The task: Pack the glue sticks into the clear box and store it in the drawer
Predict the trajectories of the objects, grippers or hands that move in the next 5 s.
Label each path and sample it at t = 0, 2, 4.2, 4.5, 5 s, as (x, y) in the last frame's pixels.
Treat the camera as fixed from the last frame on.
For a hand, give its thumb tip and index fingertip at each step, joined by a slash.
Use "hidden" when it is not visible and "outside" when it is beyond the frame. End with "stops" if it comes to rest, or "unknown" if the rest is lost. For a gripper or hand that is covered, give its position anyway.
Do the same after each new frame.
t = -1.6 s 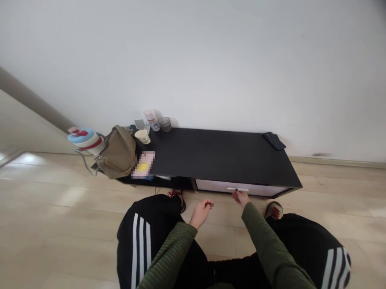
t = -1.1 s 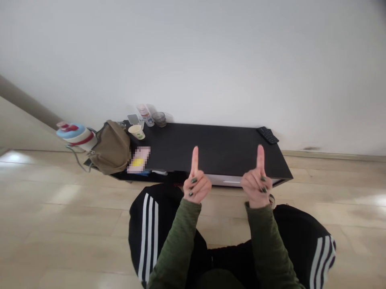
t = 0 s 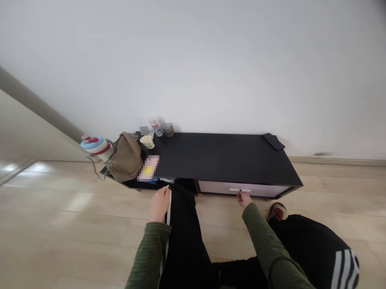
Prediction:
clear box with orange latches: hidden (245, 188) (216, 149) (215, 149) (211, 147)
clear lid with orange handle: hidden (245, 181) (264, 140) (258, 147) (255, 147)
yellow glue stick: hidden (250, 194) (225, 150) stops
left hand: (167, 189)/(171, 190) (217, 186)/(220, 188) (198, 145)/(201, 150) (195, 145)/(196, 149) (212, 154)/(211, 156)
right hand: (239, 187)/(237, 188) (268, 182)/(272, 182) (273, 143)/(274, 139) (266, 158)/(259, 155) (229, 146)/(227, 143)

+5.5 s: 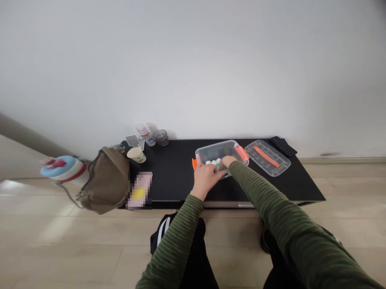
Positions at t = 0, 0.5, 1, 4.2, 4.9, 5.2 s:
green and white glue stick: (227, 163) (233, 163) (243, 177) (252, 168) stops
green and white glue stick: (233, 160) (238, 158) (244, 170) (256, 165) stops
green and white glue stick: (218, 167) (218, 167) (218, 167) (245, 180) (264, 165) (259, 163)
yellow glue stick: (233, 161) (233, 161) (233, 161) (242, 172) (264, 162) (259, 160)
left hand: (225, 172)/(218, 176) (217, 163)/(217, 157) (231, 164)/(229, 167) (238, 167)/(239, 170) (238, 178)/(233, 177) (238, 177)/(234, 174)
right hand: (212, 166)/(215, 164) (234, 170)/(235, 155) (247, 177)/(247, 169) (242, 187)/(241, 177) (260, 172)/(265, 166) (254, 165)/(260, 162)

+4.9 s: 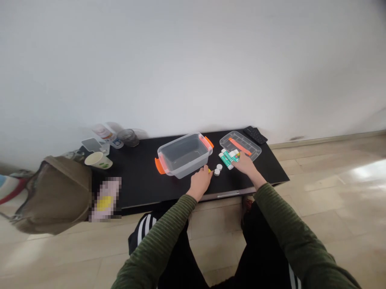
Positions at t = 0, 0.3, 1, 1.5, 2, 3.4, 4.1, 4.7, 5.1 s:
green and white glue stick: (226, 161) (226, 161) (219, 162) (219, 165) (219, 165) (219, 165) (222, 163) (211, 173) (202, 174)
green and white glue stick: (229, 157) (229, 157) (223, 158) (218, 164) stops
green and white glue stick: (234, 157) (231, 155) (227, 156) (222, 159) stops
small white cap: hidden hidden hidden (211, 169) hidden (211, 160) (211, 160) (207, 163) (202, 163)
left hand: (212, 172)/(207, 171) (212, 171)/(209, 168) (214, 173)/(213, 161) (218, 175)/(208, 191) (191, 150)/(199, 173) (210, 160)/(211, 160) (210, 159)/(211, 159) (212, 164)/(209, 161) (204, 166)/(201, 160)
right hand: (233, 163)/(237, 157) (228, 157)/(234, 153) (219, 163)/(228, 154) (226, 189)/(228, 187) (238, 145)/(237, 169) (229, 173)/(228, 171) (228, 167)/(225, 162) (213, 182)/(212, 179) (225, 168)/(224, 166)

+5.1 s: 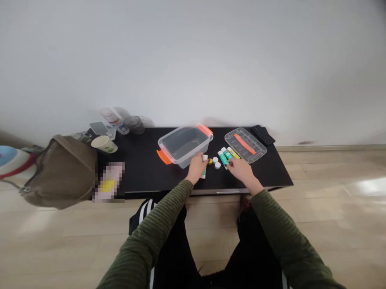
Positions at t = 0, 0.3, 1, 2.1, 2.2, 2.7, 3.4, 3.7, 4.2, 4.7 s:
yellow glue stick: (234, 154) (234, 154) (232, 153) (218, 154) (218, 154) (211, 163) (209, 168) stops
small yellow cap: (210, 161) (210, 161) (211, 160) (211, 149) (211, 149) (213, 155) (209, 160) hidden hidden hidden
left hand: (207, 160)/(204, 154) (207, 159)/(205, 152) (210, 163)/(212, 160) (213, 150)/(213, 149) (213, 149)/(213, 149) (213, 154)/(213, 151) (208, 163)/(211, 158) (213, 167)/(215, 161) (218, 169)/(219, 162) (219, 166)/(220, 161)
right hand: (228, 165)/(227, 164) (239, 160)/(237, 158) (235, 156)/(236, 157) (226, 160)/(223, 155) (225, 161)/(223, 155) (210, 170)/(211, 171) (219, 162)/(219, 165) (231, 157)/(230, 155) (228, 158)/(230, 156) (230, 157)/(233, 157)

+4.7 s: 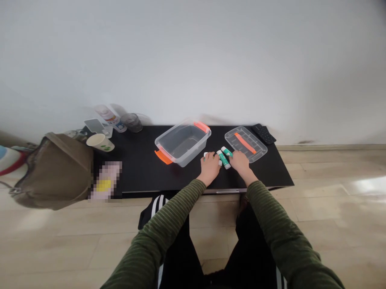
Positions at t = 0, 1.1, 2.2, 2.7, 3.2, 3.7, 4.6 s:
small white cap: hidden (212, 150) (228, 148) (230, 150) stops
small white cap: hidden hidden hidden (218, 159) (216, 151) (213, 147) (216, 148)
left hand: (219, 166)/(220, 160) (214, 150)/(213, 147) (218, 161)/(219, 154) (217, 161)/(219, 158) (218, 153)/(215, 150) (212, 147)/(212, 147) (216, 147)/(216, 144)
right hand: (230, 157)/(233, 156) (225, 162)/(223, 155) (236, 156)/(237, 155) (236, 160)/(238, 158) (224, 161)/(226, 159) (226, 157)/(226, 157) (227, 159)/(224, 151)

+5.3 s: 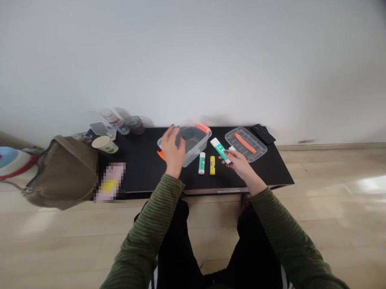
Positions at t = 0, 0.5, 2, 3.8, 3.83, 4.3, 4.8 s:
clear box with orange latches: (186, 145) (183, 148) (183, 156) stops
green and white glue stick: (221, 151) (210, 147) (177, 175) stops
green and white glue stick: (233, 151) (233, 151) (227, 154) (168, 173) (167, 173) (172, 167) (172, 167)
yellow glue stick: (212, 165) (212, 165) (212, 165) (212, 165) (212, 165) (212, 165) (217, 159)
small white cap: (232, 149) (232, 149) hidden (165, 167) (165, 167) (168, 161) (168, 161)
small white cap: (214, 142) (202, 139) hidden hidden hidden hidden hidden
left hand: (183, 140)/(180, 128) (169, 155)/(157, 142) (167, 166)/(157, 154) stops
right hand: (223, 152)/(221, 153) (212, 152)/(211, 148) (227, 150)/(226, 145) (178, 166)/(182, 159) (179, 164)/(182, 157) (216, 159)/(217, 157) (211, 164)/(217, 160)

